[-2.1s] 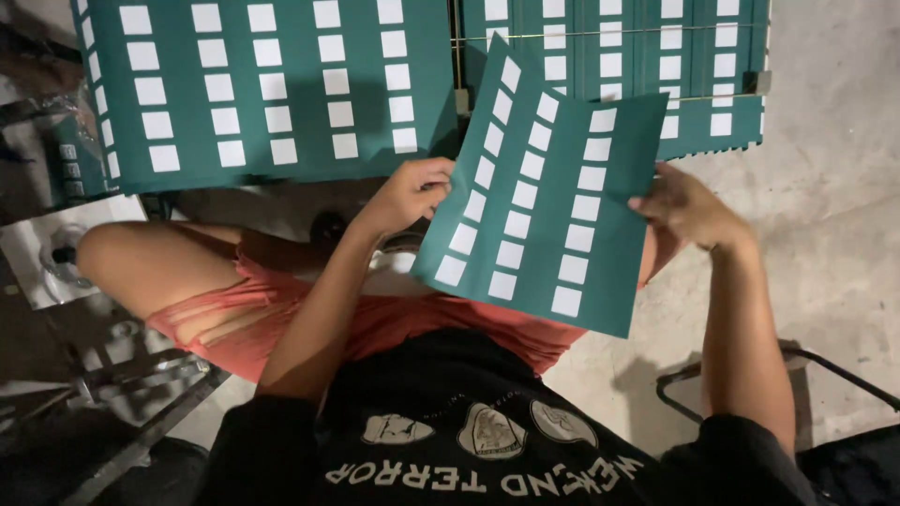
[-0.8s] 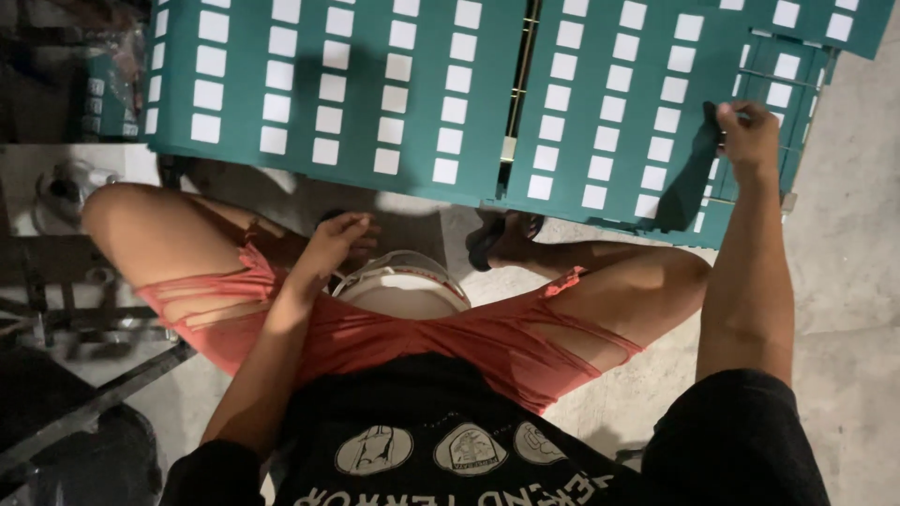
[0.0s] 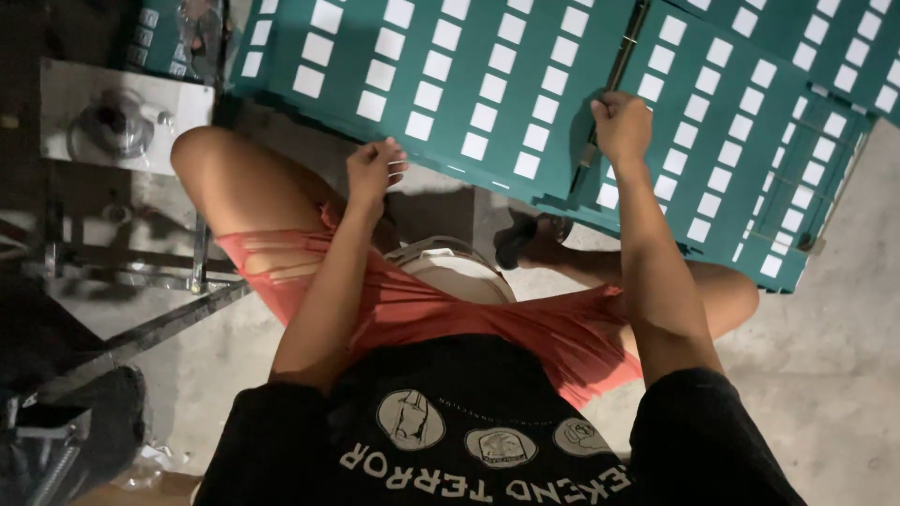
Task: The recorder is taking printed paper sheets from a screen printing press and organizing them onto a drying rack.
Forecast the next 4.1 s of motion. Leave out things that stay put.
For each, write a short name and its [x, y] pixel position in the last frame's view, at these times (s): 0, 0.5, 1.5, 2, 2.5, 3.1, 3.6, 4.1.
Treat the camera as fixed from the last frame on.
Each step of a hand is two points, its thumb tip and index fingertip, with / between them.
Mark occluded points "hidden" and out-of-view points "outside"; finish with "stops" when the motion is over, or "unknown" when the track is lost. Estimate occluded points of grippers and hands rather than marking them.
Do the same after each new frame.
green sheet with white squares: [688, 134] [689, 134] [690, 94] stops
green sheet with white squares: hidden hidden hidden hidden hidden [567, 108] [629, 107] [825, 138]
left hand: [390, 139]/[397, 151] [393, 139]/[397, 144] [447, 151]/[448, 149] [468, 148]/[465, 146] [335, 182]/[363, 138] [430, 102]/[449, 78] [521, 102]/[531, 72] [496, 236]/[493, 221]

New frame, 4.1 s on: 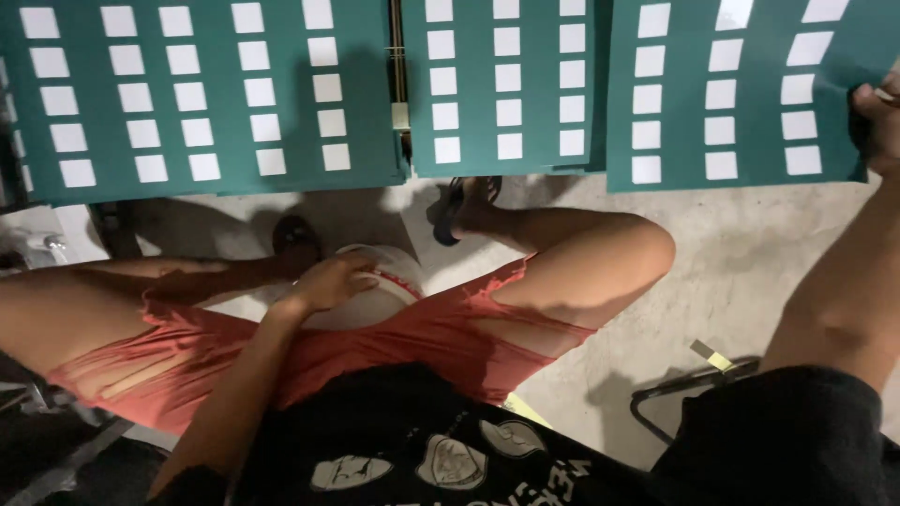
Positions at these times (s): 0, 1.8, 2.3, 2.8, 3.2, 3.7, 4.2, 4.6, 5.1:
green sheet with white squares: [728, 59] [670, 82] stops
green sheet with white squares: hidden hidden hidden hidden hidden hidden hidden outside [81, 327]
left hand: [373, 280]/[374, 261] [382, 285]/[383, 264] [371, 286]/[374, 275] [409, 283]/[409, 267] [360, 281]/[358, 252] [355, 263]/[349, 240] [365, 271]/[361, 248] [230, 228]/[240, 206] [85, 263]/[118, 229]

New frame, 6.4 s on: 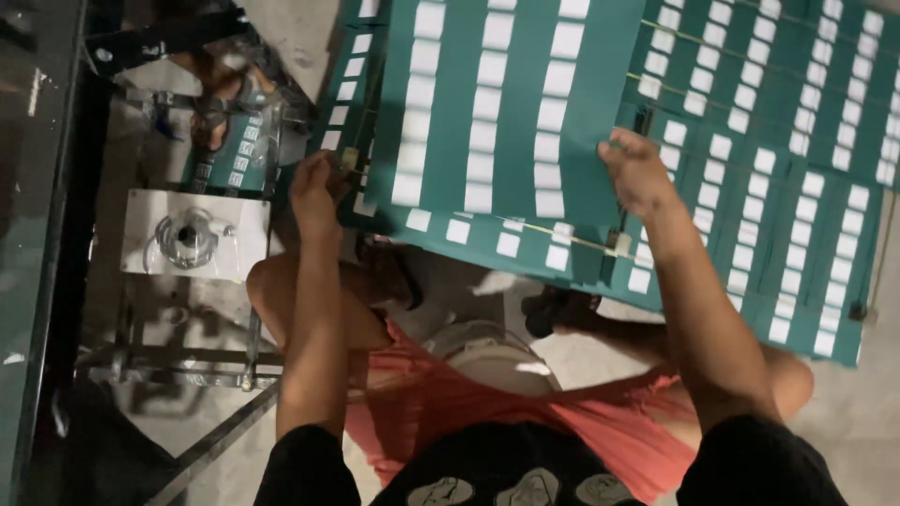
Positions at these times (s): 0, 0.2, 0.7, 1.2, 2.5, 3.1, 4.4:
green sheet with white squares: [489, 87] [487, 18] [480, 38] [476, 43] outside stops
left hand: [329, 160]/[333, 149] [323, 145]/[321, 138] [338, 159]/[326, 149] [343, 164]/[331, 154] [428, 310]/[438, 299] [460, 335]/[472, 324] [448, 297]/[464, 282]
right hand: [602, 146]/[602, 142] [592, 61]/[598, 57] [567, 39]/[573, 35] [563, 32]/[571, 37] [475, 342]/[478, 331] [480, 312]/[484, 306] unknown

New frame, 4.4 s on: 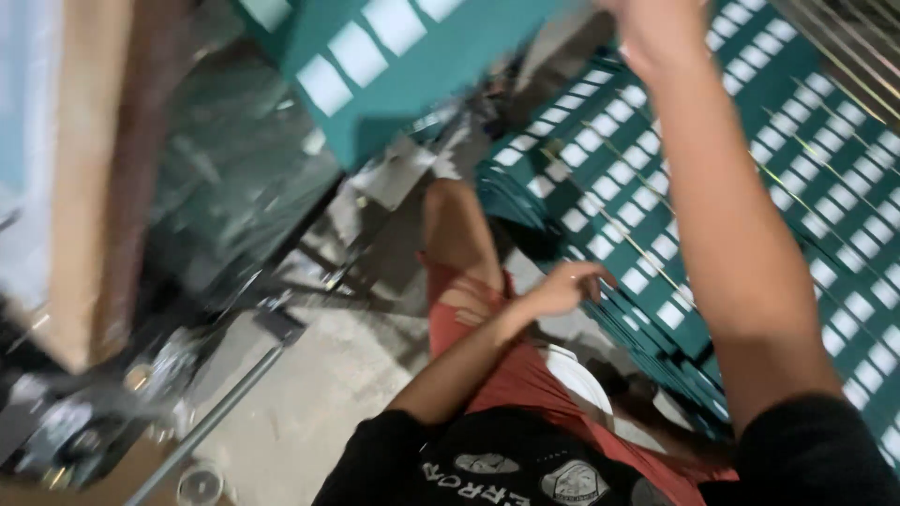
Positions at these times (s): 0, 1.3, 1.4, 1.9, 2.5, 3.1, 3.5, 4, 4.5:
green sheet with white squares: hidden [709, 305] [693, 290] [708, 250] [771, 168] [739, 180] [732, 175] [747, 142] [747, 142]
left hand: [582, 287]/[603, 281] [596, 273]/[619, 247] [586, 265]/[609, 241] [594, 235]/[609, 210] [594, 261]/[614, 259] [579, 272]/[607, 265] [581, 269]/[607, 263] [589, 270]/[613, 266] [588, 274]/[614, 270]

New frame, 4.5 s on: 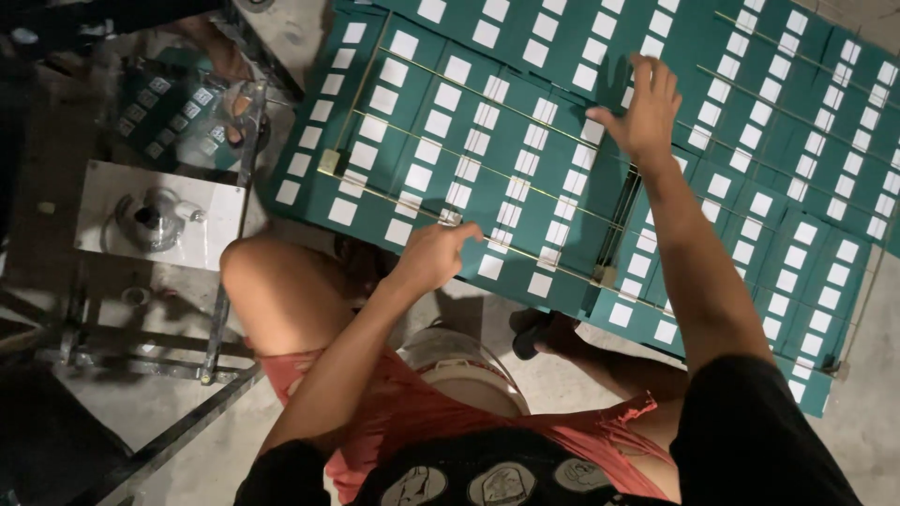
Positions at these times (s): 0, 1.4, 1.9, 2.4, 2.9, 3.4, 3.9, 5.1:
green sheet with white squares: hidden outside outside outside [458, 343] [520, 335] [484, 277] [709, 100]
left hand: [451, 252]/[477, 237] [455, 318]/[457, 314] [457, 333]/[460, 332] [443, 321]/[456, 314] [258, 245]/[337, 239] [372, 308]/[395, 272] [362, 273]/[378, 246] [430, 404]/[444, 367]
right hand: [588, 117]/[633, 58] [136, 226]/[139, 195] unknown

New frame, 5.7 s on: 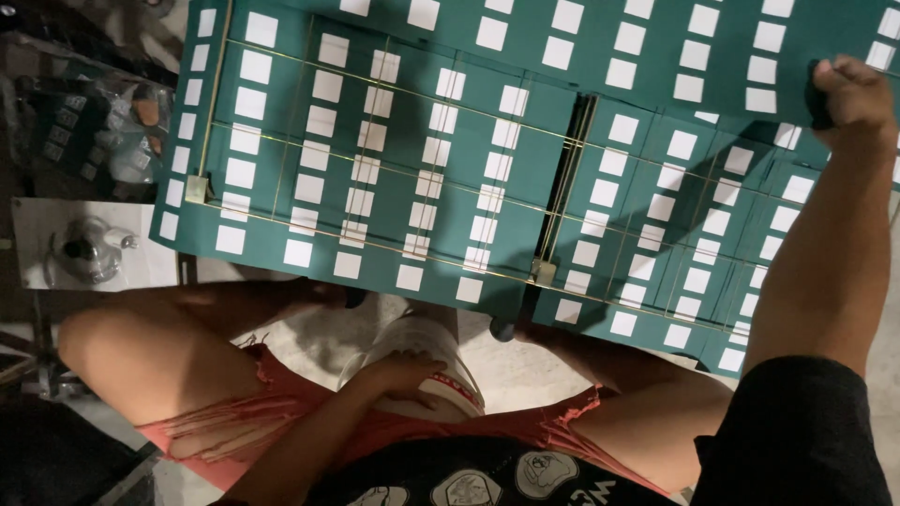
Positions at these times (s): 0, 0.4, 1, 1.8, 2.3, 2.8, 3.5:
green sheet with white squares: [700, 31] [698, 30] [641, 12] [641, 12] [641, 12] [641, 12] hidden
green sheet with white squares: hidden hidden hidden outside outside outside [432, 402]
left hand: [433, 404]/[447, 364] [433, 413]/[447, 366] [434, 406]/[449, 363] [395, 305]/[402, 295] [413, 289]/[418, 284] [405, 294]/[417, 283] [201, 398]/[261, 344]
right hand: [813, 60]/[816, 84] [818, 66]/[821, 65] [735, 122]/[746, 123] [301, 398]/[297, 361] outside unknown

